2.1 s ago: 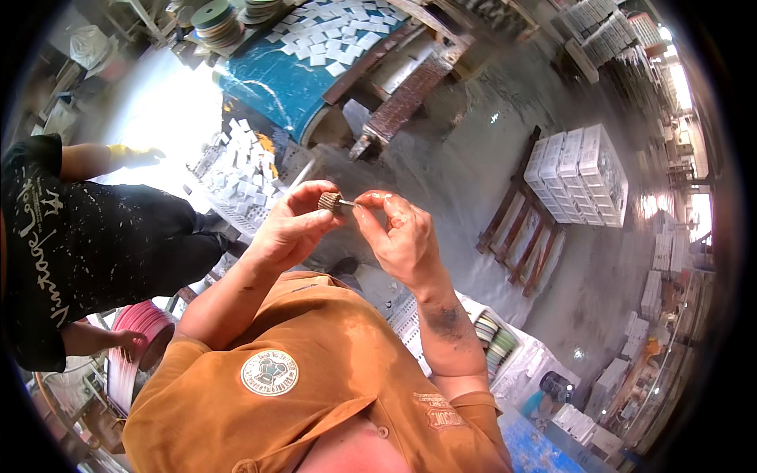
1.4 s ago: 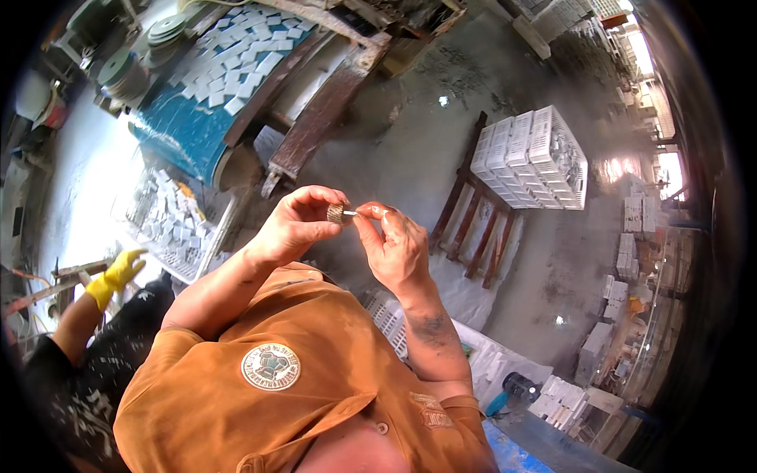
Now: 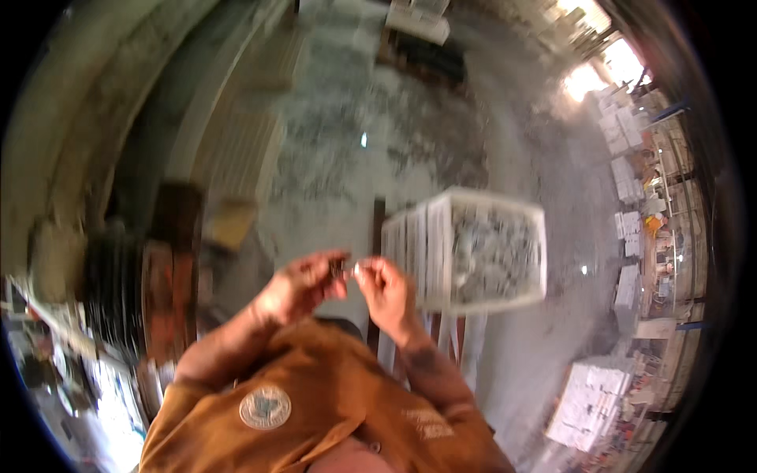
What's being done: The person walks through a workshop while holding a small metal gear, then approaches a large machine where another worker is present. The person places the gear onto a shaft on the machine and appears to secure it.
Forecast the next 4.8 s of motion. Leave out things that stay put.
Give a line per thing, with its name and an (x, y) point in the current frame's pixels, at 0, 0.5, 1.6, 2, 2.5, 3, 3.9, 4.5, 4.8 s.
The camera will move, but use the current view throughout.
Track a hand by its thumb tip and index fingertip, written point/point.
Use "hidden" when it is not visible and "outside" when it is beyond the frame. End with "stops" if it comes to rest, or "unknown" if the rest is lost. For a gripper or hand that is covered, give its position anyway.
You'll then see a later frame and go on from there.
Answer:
small metal gear: (337, 268) (415, 114) (525, 64) (556, 67) (568, 62) (568, 68) (585, 90) (589, 80) (587, 74)
thin metal pin: (354, 270) (425, 113) hidden hidden hidden hidden hidden hidden hidden
left hand: (324, 263)/(345, 256) (413, 104)/(413, 111) (527, 62)/(525, 67) (557, 66)/(556, 69) (569, 63)/(569, 64) (569, 69)/(569, 69) (586, 91)/(586, 91) (590, 81)/(590, 80) (588, 75)/(588, 75)
right hand: (359, 269)/(361, 266) (423, 110)/(424, 111) (528, 68)/(528, 70) (556, 72)/(556, 73) (567, 69)/(566, 69) (567, 73)/(566, 73) (584, 94)/(584, 94) (588, 82)/(588, 83) (587, 76)/(587, 77)

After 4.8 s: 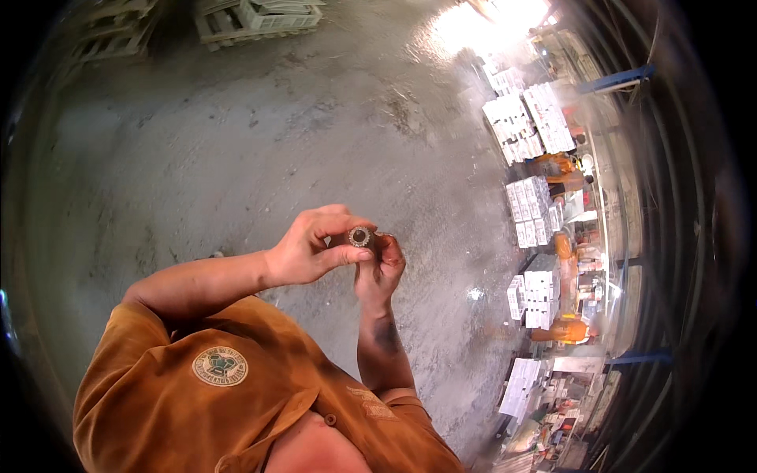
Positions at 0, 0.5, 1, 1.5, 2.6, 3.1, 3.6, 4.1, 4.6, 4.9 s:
small metal gear: (360, 236) (447, 96) (451, 42) (464, 28) (467, 10) (468, 4) (469, 1) outside stops
left hand: (365, 259)/(371, 231) (450, 105)/(451, 96) (455, 46)/(454, 41) (463, 25)/(466, 28) (467, 9)/(467, 10) (468, 3)/(468, 5) outside/(469, 2) outside/(473, 1) stops
right hand: (363, 242)/(364, 238) (439, 109)/(438, 108) (448, 51)/(446, 51) (462, 34)/(461, 34) (468, 12)/(469, 11) (469, 7)/(469, 5) (471, 3)/(470, 3) (474, 1)/(473, 1) stops

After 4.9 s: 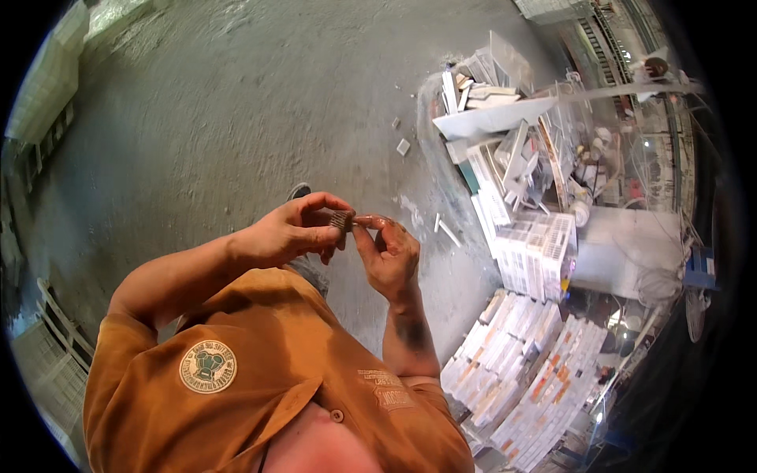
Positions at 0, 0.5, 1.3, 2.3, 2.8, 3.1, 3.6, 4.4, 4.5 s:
small metal gear: (342, 221) (418, 7) outside outside outside outside outside stops
thin metal pin: (356, 223) (426, 13) outside hidden hidden hidden hidden hidden hidden
left hand: (337, 232)/(351, 212) (417, 5)/(420, 7) outside outside outside outside outside stops
right hand: (354, 233)/(359, 222) (426, 16)/(429, 10) outside outside outside outside outside stops

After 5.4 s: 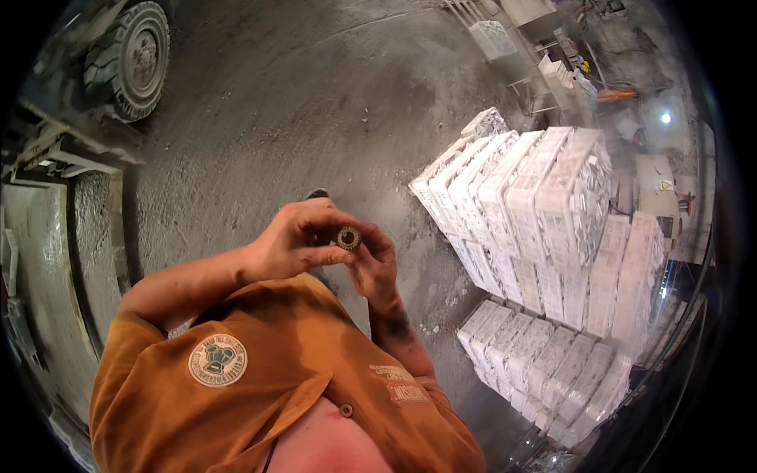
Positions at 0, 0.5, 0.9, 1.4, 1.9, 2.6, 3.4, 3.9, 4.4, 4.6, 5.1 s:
small metal gear: (348, 238) (439, 32) outside outside outside outside outside (553, 10) (577, 42) (586, 54) (597, 79)
thin metal pin: hidden hidden hidden hidden hidden hidden outside (559, 17) (578, 46) (588, 57) (597, 80)
left hand: (350, 260)/(358, 228) (440, 38)/(442, 30) outside outside outside outside outside (554, 10)/(554, 12) (577, 41)/(577, 44) (586, 53)/(586, 56) (597, 78)/(597, 81)
right hand: (353, 241)/(349, 229) (439, 48)/(435, 44) outside outside outside outside outside (559, 16)/(558, 17) (578, 45)/(577, 47) (589, 56)/(588, 57) (598, 80)/(596, 80)

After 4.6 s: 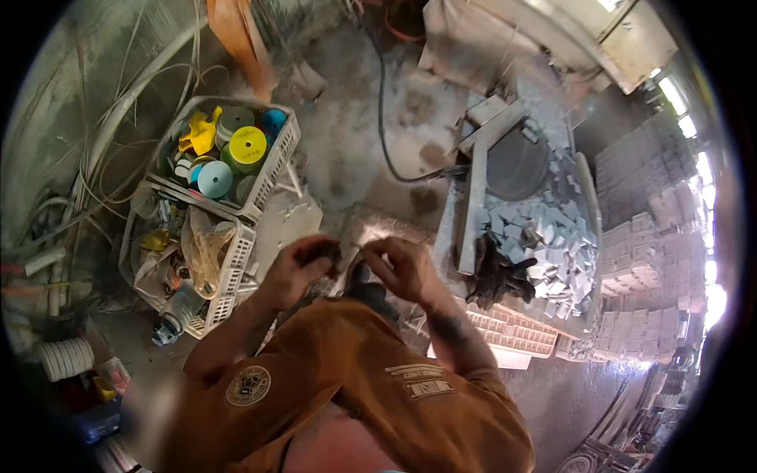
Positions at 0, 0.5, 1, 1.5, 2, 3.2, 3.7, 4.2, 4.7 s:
small metal gear: (331, 255) (365, 106) (363, 21) (367, 2) outside outside outside outside outside
thin metal pin: (360, 247) (376, 109) (369, 26) (372, 2) outside hidden hidden outside outside
left hand: (325, 261)/(333, 244) (355, 102)/(365, 103) (356, 17)/(365, 21) outside/(367, 3) outside outside outside outside outside
right hand: (370, 258)/(369, 248) (385, 110)/(382, 116) (375, 27)/(374, 29) (377, 1)/(376, 3) outside outside outside outside outside

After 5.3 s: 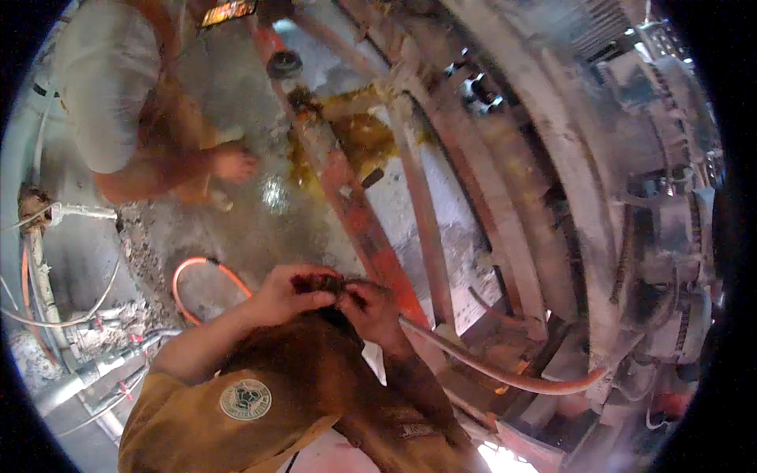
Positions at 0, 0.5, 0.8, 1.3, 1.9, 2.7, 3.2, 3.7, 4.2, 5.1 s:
small metal gear: (330, 286) (315, 252) (316, 221) (301, 164) (276, 147) (247, 130) (245, 154) (260, 172) (258, 192) (245, 186)
thin metal pin: hidden hidden hidden hidden hidden (278, 148) (279, 145) (269, 176) hidden hidden
left hand: (332, 302)/(339, 281) (317, 265)/(320, 241) (321, 233)/(322, 211) (303, 177)/(306, 159) (278, 160)/(279, 144) (249, 138)/(252, 129) (238, 158)/(244, 149) (259, 171)/(259, 172) (257, 197)/(255, 196) (243, 188)/(243, 190)
right hand: (341, 299)/(341, 289) (325, 264)/(327, 260) (328, 236)/(325, 230) (308, 175)/(301, 177) (283, 161)/(276, 161) (281, 152)/(280, 156) (282, 150)/(284, 150) (273, 181)/(275, 179) (268, 194)/(267, 196) (256, 184)/(256, 187)

